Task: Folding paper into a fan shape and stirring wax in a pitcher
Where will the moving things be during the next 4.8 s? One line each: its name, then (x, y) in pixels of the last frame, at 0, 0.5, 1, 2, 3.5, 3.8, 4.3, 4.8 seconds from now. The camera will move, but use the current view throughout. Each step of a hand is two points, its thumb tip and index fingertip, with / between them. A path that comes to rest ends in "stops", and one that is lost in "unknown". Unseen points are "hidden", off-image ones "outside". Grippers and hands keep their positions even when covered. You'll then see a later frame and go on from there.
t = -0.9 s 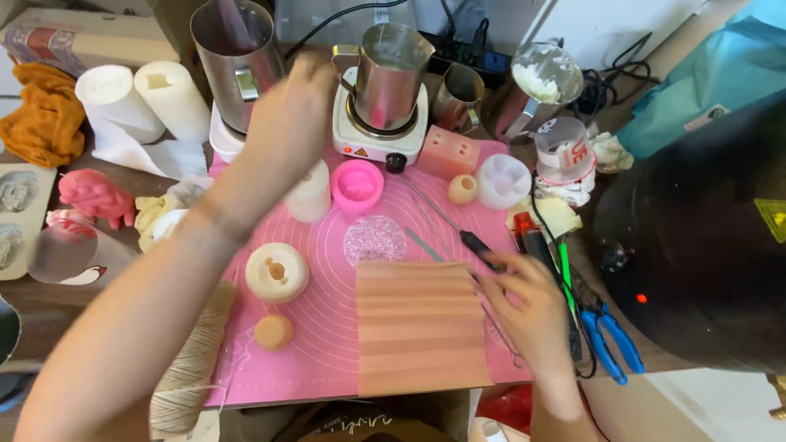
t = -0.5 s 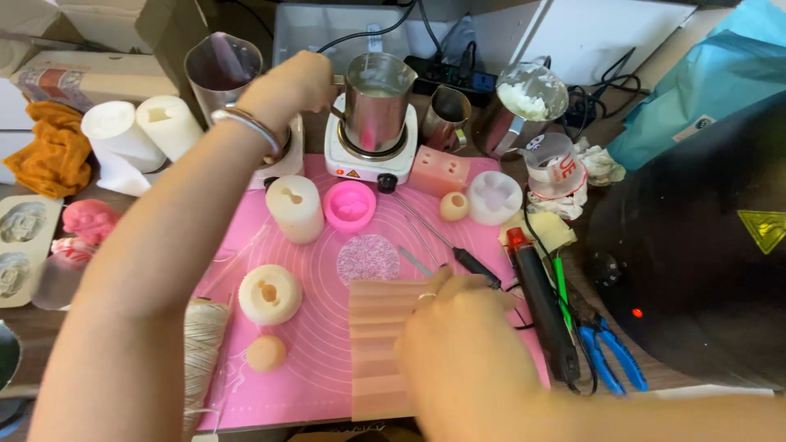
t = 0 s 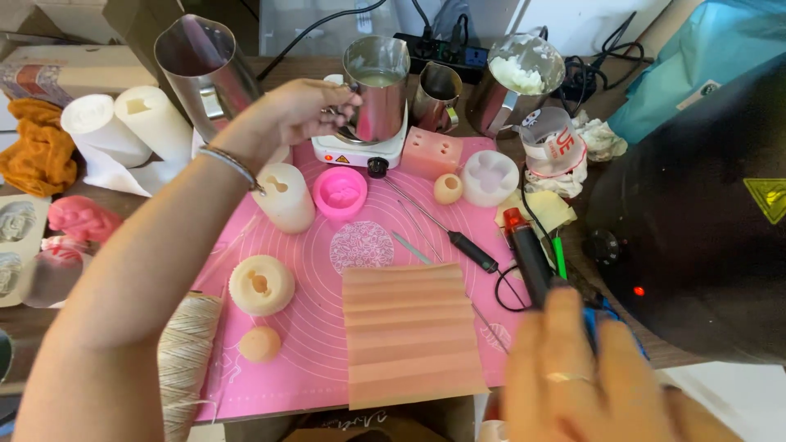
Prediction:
small steel pitcher of melted wax: (375, 88) (367, 103) (393, 207) (386, 249) (367, 67) (371, 72) (368, 80) (373, 66)
black-handled probe thermometer: (461, 242) (461, 242) (461, 242) (640, 281) outside outside outside outside
left hand: (353, 95)/(362, 103) (341, 142)/(350, 149) (346, 250)/(358, 260) (353, 293)/(369, 304) (341, 79)/(343, 86) (345, 80)/(348, 90) (345, 72)/(350, 86) (347, 71)/(351, 86)
right hand: (547, 353)/(542, 320) (566, 391)/(552, 340) (507, 285)/(507, 277) (722, 325)/(732, 291) outside outside (333, 9)/(342, 9) outside

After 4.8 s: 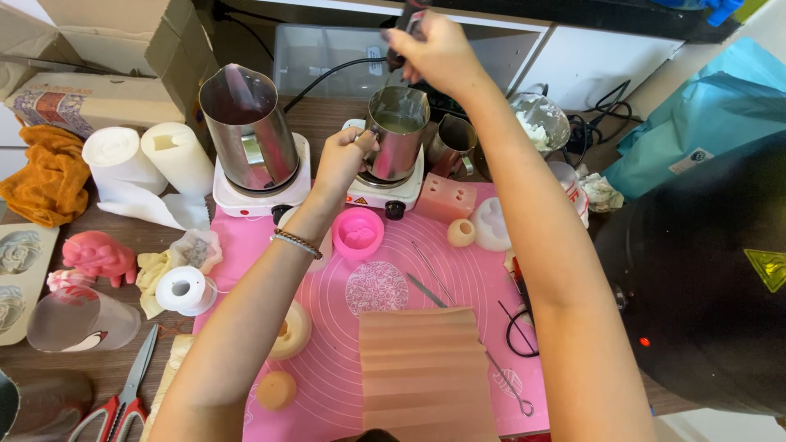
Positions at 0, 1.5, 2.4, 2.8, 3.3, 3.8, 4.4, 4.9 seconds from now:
black-handled probe thermometer: (398, 52) (412, 80) (420, 58) (398, 71) (438, 62) (424, 67) (423, 56) (435, 57)
left hand: (371, 135)/(374, 150) (371, 135)/(376, 151) (371, 133)/(375, 150) (372, 131)/(376, 148) (371, 133)/(376, 151) (370, 134)/(376, 150) (369, 132)/(373, 149) (367, 133)/(362, 137)
right hand: (387, 34)/(398, 46) (405, 75)/(404, 71) (422, 32)/(429, 42) (393, 66)/(394, 60) (440, 37)/(442, 38) (417, 50)/(433, 55) (425, 27)/(431, 44) (437, 25)/(445, 44)

